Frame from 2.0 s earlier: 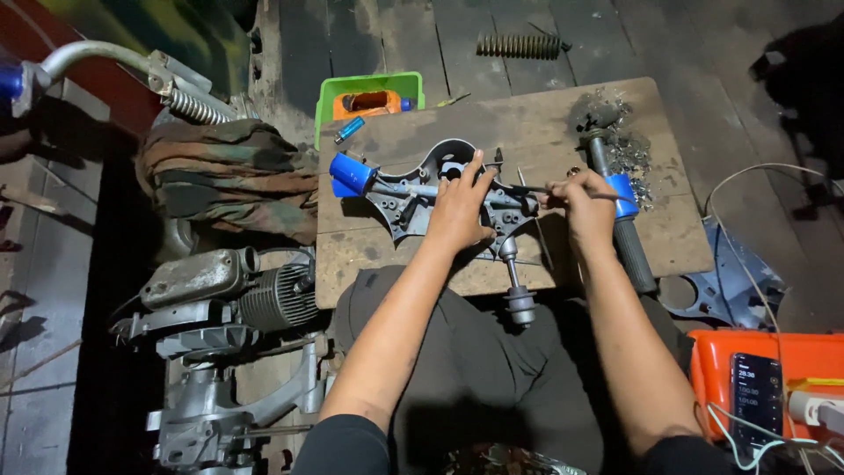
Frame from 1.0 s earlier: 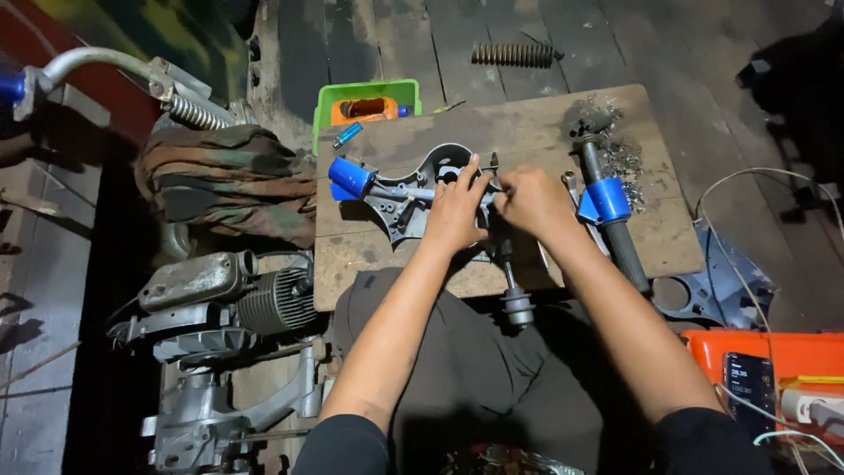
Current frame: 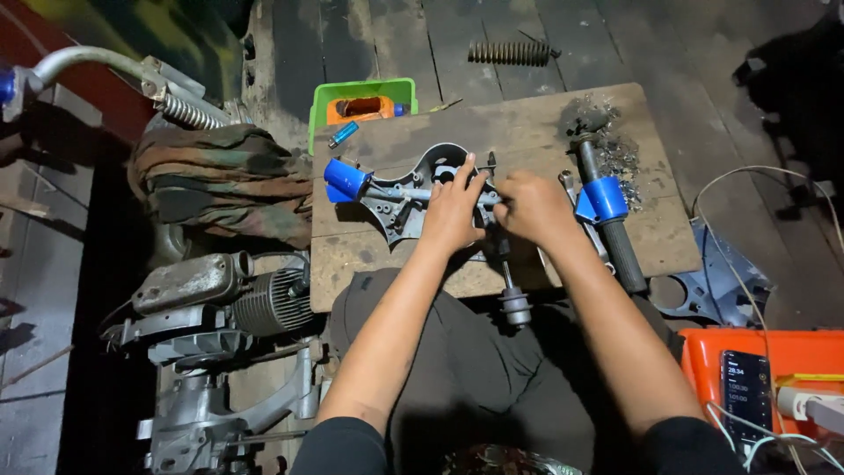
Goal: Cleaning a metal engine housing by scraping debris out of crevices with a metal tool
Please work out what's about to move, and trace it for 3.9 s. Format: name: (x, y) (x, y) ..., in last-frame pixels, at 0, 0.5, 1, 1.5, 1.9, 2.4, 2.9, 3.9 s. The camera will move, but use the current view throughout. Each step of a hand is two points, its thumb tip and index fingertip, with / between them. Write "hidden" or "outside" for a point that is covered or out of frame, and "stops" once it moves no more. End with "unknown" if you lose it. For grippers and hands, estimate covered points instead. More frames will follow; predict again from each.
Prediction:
flat metal file: (509, 197) (576, 214) (573, 209) (545, 177) (539, 181) (571, 186) (567, 213) (570, 162)
left hand: (479, 235)/(483, 174) (484, 237)/(484, 174) (484, 238)/(484, 174) (491, 209)/(473, 164) (498, 197)/(490, 181) (488, 178)/(456, 153) (483, 214)/(462, 158) (502, 219)/(473, 161)
right hand: (501, 209)/(502, 196) (592, 211)/(590, 213) (589, 206)/(587, 209) (559, 176)/(563, 179) (553, 177)/(561, 184) (585, 183)/(588, 188) (577, 208)/(581, 210) (545, 166)/(559, 157)

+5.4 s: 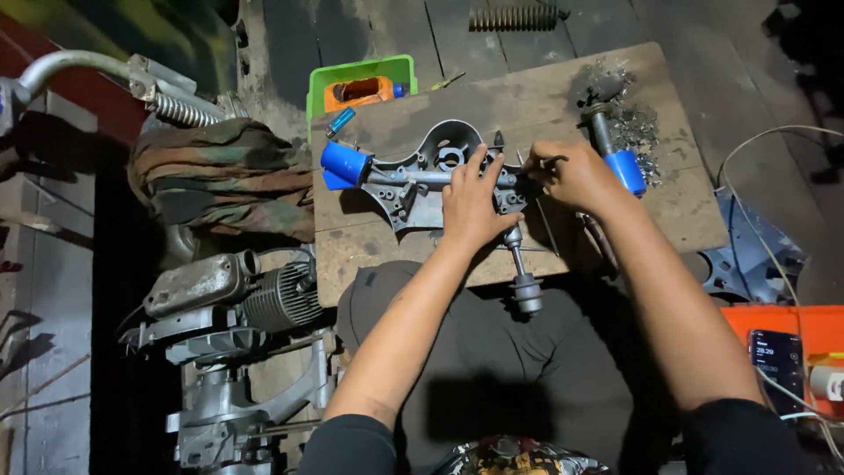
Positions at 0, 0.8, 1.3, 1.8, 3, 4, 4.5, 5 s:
flat metal file: (538, 165) (536, 163) (514, 159) (517, 157) (519, 161) stops
right hand: (535, 177)/(534, 168) (533, 177)/(532, 164) (529, 176)/(514, 161) (531, 173)/(514, 151) (530, 176)/(509, 142) (532, 176)/(510, 148) (533, 179)/(515, 158) (531, 177)/(518, 159)

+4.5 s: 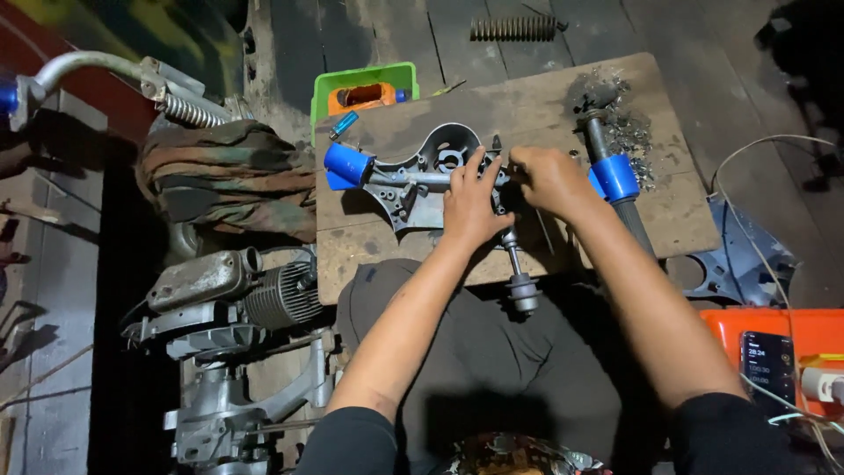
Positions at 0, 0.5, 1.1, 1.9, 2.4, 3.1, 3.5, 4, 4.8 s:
flat metal file: (516, 169) (519, 169) (522, 165) (531, 163) (521, 166) (528, 154) (513, 158) (527, 156) (534, 163)
right hand: (529, 183)/(512, 163) (528, 182)/(515, 164) (534, 177)/(513, 156) (535, 178)/(526, 164) (527, 176)/(519, 163) (523, 171)/(521, 161) (525, 173)/(503, 146) (524, 171)/(521, 161) (523, 173)/(526, 165)

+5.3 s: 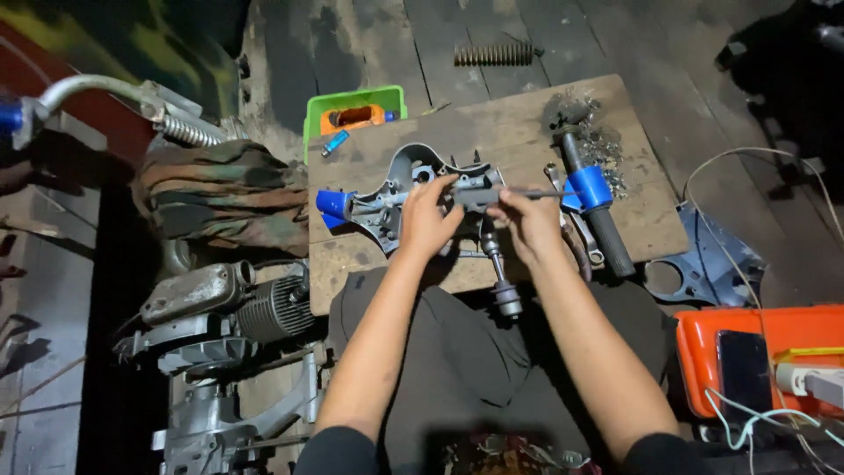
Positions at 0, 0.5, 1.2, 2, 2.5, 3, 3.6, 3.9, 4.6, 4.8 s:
flat metal file: (501, 195) (478, 218) (458, 223) (464, 218) (450, 222) (440, 215) (441, 221) (440, 219) stops
left hand: (459, 209)/(456, 177) (436, 222)/(438, 217) (412, 209)/(413, 210) (455, 198)/(459, 193) (427, 189)/(438, 192) (418, 178)/(427, 185) stops
right hand: (502, 193)/(521, 191) (472, 217)/(482, 210) (501, 221)/(491, 223) (495, 241)/(493, 234) outside (713, 376)/(725, 392) (705, 365)/(760, 362) (703, 362)/(754, 360) (706, 348)/(753, 361) (701, 346)/(747, 363)

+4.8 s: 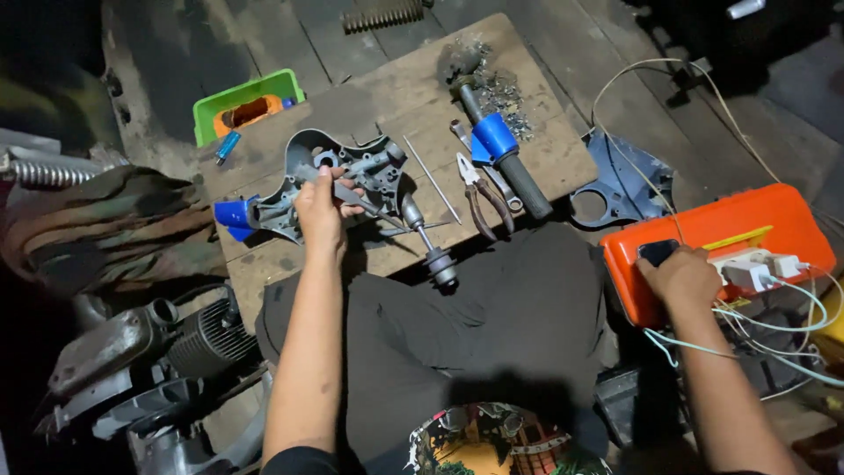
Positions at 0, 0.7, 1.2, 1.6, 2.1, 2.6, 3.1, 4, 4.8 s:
flat metal file: (352, 197) (353, 198) (352, 198) (355, 206) (378, 210) (452, 180) (422, 205) (424, 202) (422, 213)
grey metal housing with blue end: (316, 185) (316, 185) (316, 185) (316, 185) (316, 185) (322, 197) (326, 198) (329, 197) (328, 189)
left hand: (322, 170)/(337, 170) (321, 169)/(337, 170) (318, 170)/(337, 174) (301, 181)/(334, 181) (338, 179)/(353, 181) (377, 199)/(348, 173) (382, 206)/(355, 177) (383, 213)/(360, 180) (381, 206)/(360, 174)
right hand: (642, 259)/(685, 264) (638, 255)/(678, 262) (643, 259)/(680, 253) (706, 416)/(701, 394) (400, 228)/(402, 223) (420, 191)/(423, 182) (398, 198)/(395, 194) (402, 194)/(399, 196) (400, 200)/(392, 201)

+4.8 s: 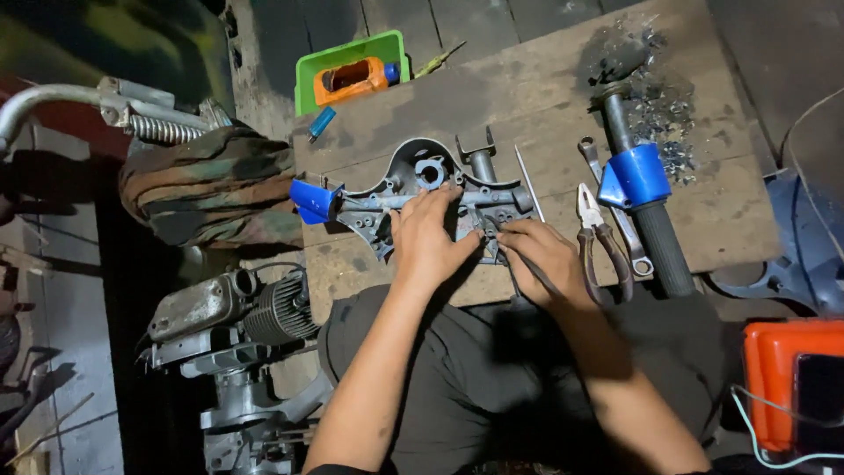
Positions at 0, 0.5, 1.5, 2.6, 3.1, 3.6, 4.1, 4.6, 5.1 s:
flat metal file: (527, 263) (524, 252) (515, 223) (527, 204) (563, 155) (572, 237) (554, 262) (544, 246) (558, 238)
right hand: (504, 239)/(493, 239) (505, 234)/(495, 237) (498, 222)/(497, 216) (497, 212)/(505, 206) (549, 192)/(568, 138) (550, 246)/(559, 241) (541, 277)/(535, 241) (525, 242)/(525, 235) (540, 234)/(540, 229)

